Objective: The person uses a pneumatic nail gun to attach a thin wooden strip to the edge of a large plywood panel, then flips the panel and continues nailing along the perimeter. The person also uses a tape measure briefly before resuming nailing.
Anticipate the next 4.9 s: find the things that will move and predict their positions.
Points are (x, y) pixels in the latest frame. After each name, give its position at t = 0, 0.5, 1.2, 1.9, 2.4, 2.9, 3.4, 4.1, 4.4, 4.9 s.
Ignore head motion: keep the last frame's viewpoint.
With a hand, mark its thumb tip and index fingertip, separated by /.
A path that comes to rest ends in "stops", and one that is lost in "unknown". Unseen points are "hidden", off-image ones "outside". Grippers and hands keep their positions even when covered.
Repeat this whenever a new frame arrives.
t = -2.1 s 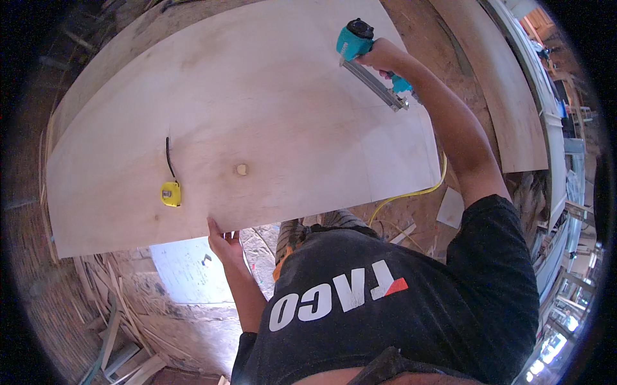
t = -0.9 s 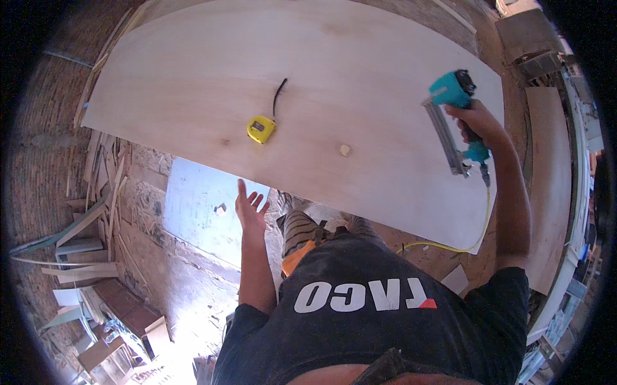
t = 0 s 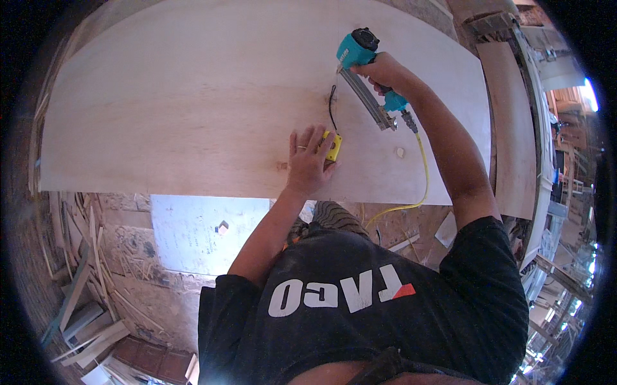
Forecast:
teal pneumatic nail gun: (371, 77) (378, 78) (382, 82) (391, 114) (282, 155) (142, 129) (91, 149) (87, 173) (82, 203) (94, 229)
yellow tape measure: (331, 146) (337, 146) (330, 143) (208, 252) (138, 261) (133, 275) (70, 249) (36, 171) (45, 143) (45, 143)
left hand: (336, 163)/(333, 133) (343, 163)/(338, 132) (338, 158)/(327, 128) (195, 244)/(208, 236) (135, 261)/(143, 249) (136, 276)/(140, 267) (76, 246)/(81, 244) (47, 165)/(42, 165) (46, 150)/(40, 150) (66, 209)/(69, 209)
right hand: (350, 72)/(366, 77) (358, 71)/(373, 78) (364, 73)/(378, 81) (375, 105)/(388, 115) (267, 149)/(282, 155) (131, 134)/(146, 123) (85, 151)/(95, 140) (85, 170)/(92, 169) (80, 202)/(86, 202) (87, 230)/(101, 225)

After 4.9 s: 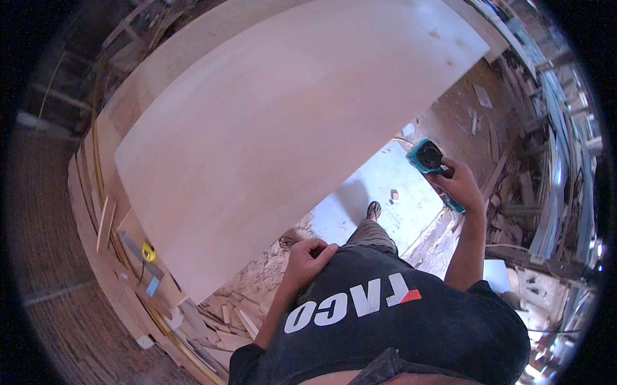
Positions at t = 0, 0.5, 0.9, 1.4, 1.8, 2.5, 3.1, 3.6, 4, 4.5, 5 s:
teal pneumatic nail gun: (434, 171) (498, 181) (504, 173) (498, 127) (491, 104) (487, 108) (483, 118) (479, 113) (480, 103) (497, 92) (377, 51)
large framed plywood panel: (294, 120) (294, 120) (361, 75) (364, 64) (411, 32) outside outside outside outside outside outside
left hand: (332, 248)/(328, 250) (407, 153)/(407, 161) (393, 117)/(395, 122) (395, 121)/(394, 124) (416, 87)/(414, 81) outside outside outside outside (420, 9)/(416, 14) outside
right hand: (431, 179)/(433, 165) (496, 181)/(497, 180) (502, 171)/(503, 174) (496, 124)/(498, 127) (490, 103)/(492, 106) (485, 106)/(487, 109) (482, 115)/(483, 120) (478, 110)/(478, 115) (480, 100)/(479, 104) (496, 92)/(495, 91) (369, 46)/(373, 52)

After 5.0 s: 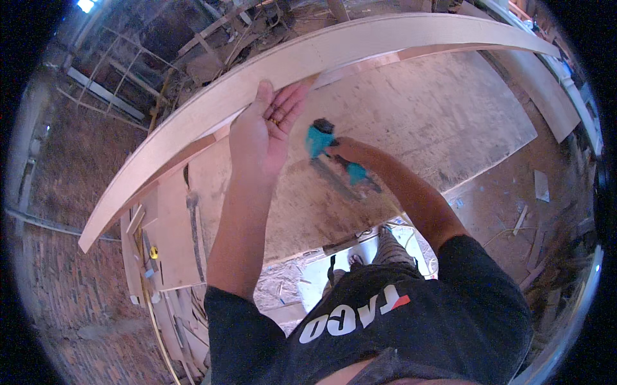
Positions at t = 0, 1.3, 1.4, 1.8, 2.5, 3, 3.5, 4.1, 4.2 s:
teal pneumatic nail gun: (335, 157) (277, 120) (276, 121) (276, 120) (286, 129) (402, 160) (544, 141) (352, 119) (352, 120)
large framed plywood panel: (294, 67) (293, 48) (298, 46) (297, 44) (299, 43) (301, 61) (324, 145) (325, 174) (326, 175)
left hand: (259, 82)/(278, 84) (224, 75)/(245, 75) (221, 71)/(242, 73) (210, 80)/(236, 81) (214, 79)/(240, 79) (249, 94)/(271, 93) (335, 204)/(343, 198) (346, 245)/(355, 243) (346, 245)/(355, 243)
right hand: (323, 152)/(330, 159) (271, 110)/(274, 118) (269, 111)/(273, 119) (272, 104)/(273, 115) (277, 118)/(282, 127) (395, 162)/(398, 154) (551, 155)/(554, 142) (338, 121)/(353, 119) (337, 122)/(351, 120)

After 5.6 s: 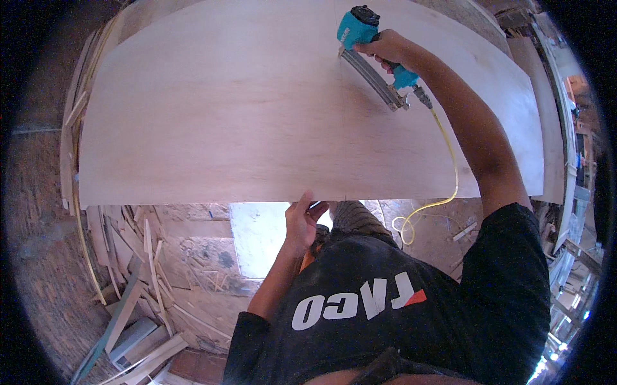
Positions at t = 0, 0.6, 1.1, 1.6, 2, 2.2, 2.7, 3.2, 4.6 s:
teal pneumatic nail gun: (373, 56) (532, 262) (479, 250) (482, 240) (483, 239) (487, 236) (486, 230) (488, 226) (417, 135)
large framed plywood panel: (304, 101) (396, 90) outside outside outside outside outside (443, 32) outside
left hand: (304, 193)/(314, 192) (286, 152)/(303, 153) unknown
right hand: (352, 48)/(372, 55) (534, 252)/(530, 265) (482, 247)/(482, 248) (486, 237)/(487, 238) (486, 238)/(485, 240) (490, 234)/(489, 236) (488, 228)/(487, 230) (488, 224)/(487, 225) unknown

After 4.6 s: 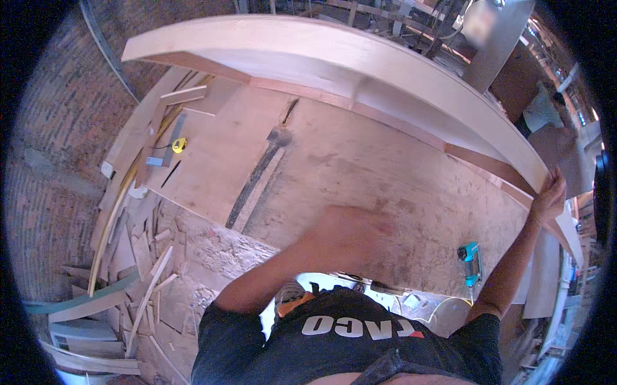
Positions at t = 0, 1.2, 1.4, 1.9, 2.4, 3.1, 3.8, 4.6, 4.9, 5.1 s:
teal pneumatic nail gun: (470, 264) (470, 264) (470, 264) (470, 264) (460, 255) (508, 279) (586, 235) (587, 196) (587, 201) (587, 202)
large framed plywood panel: (362, 77) (348, 73) (448, 119) (545, 202) (526, 187) (524, 182) (556, 212) (549, 196) (563, 216) (559, 215)
left hand: (373, 245)/(387, 218) (355, 253)/(349, 249) (463, 233)/(455, 233) (530, 171)/(533, 180) (513, 150)/(501, 140) (500, 120)/(490, 113) (474, 86)/(468, 87) (481, 65)/(463, 65) (562, 182)/(558, 157) (576, 201)/(580, 186)
right hand: (559, 180)/(558, 171) (553, 181)/(561, 174) (534, 151)/(554, 146) (541, 213)/(549, 200) (448, 266)/(457, 258) (503, 288)/(506, 283) (569, 246)/(579, 241) (579, 212)/(580, 209) stops

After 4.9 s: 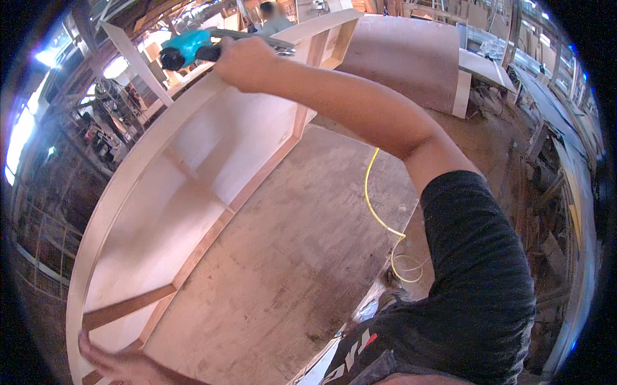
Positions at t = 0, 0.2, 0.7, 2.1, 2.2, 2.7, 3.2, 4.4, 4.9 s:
teal pneumatic nail gun: (212, 50) (207, 52) (216, 54) (455, 236) (455, 242) (452, 241) (447, 243) hidden (445, 252)
large framed plywood panel: (188, 188) (214, 167) (238, 135) (214, 147) (212, 149) (212, 151) (217, 141) (154, 169) (193, 150)
left hand: (84, 342)/(75, 327) (120, 199)/(97, 190) (133, 151)/(126, 171) (94, 192)/(101, 207) (87, 197)/(96, 210) (89, 199)/(95, 209) (102, 180)/(94, 182) (80, 147)/(63, 160) (98, 172)/(82, 170)
right hand: (231, 74)/(230, 69) (218, 79)/(218, 73) (223, 86)/(222, 79) (452, 241)/(457, 241) (450, 245)/(455, 245) (447, 246)/(451, 246) (444, 248)/(448, 248) unknown

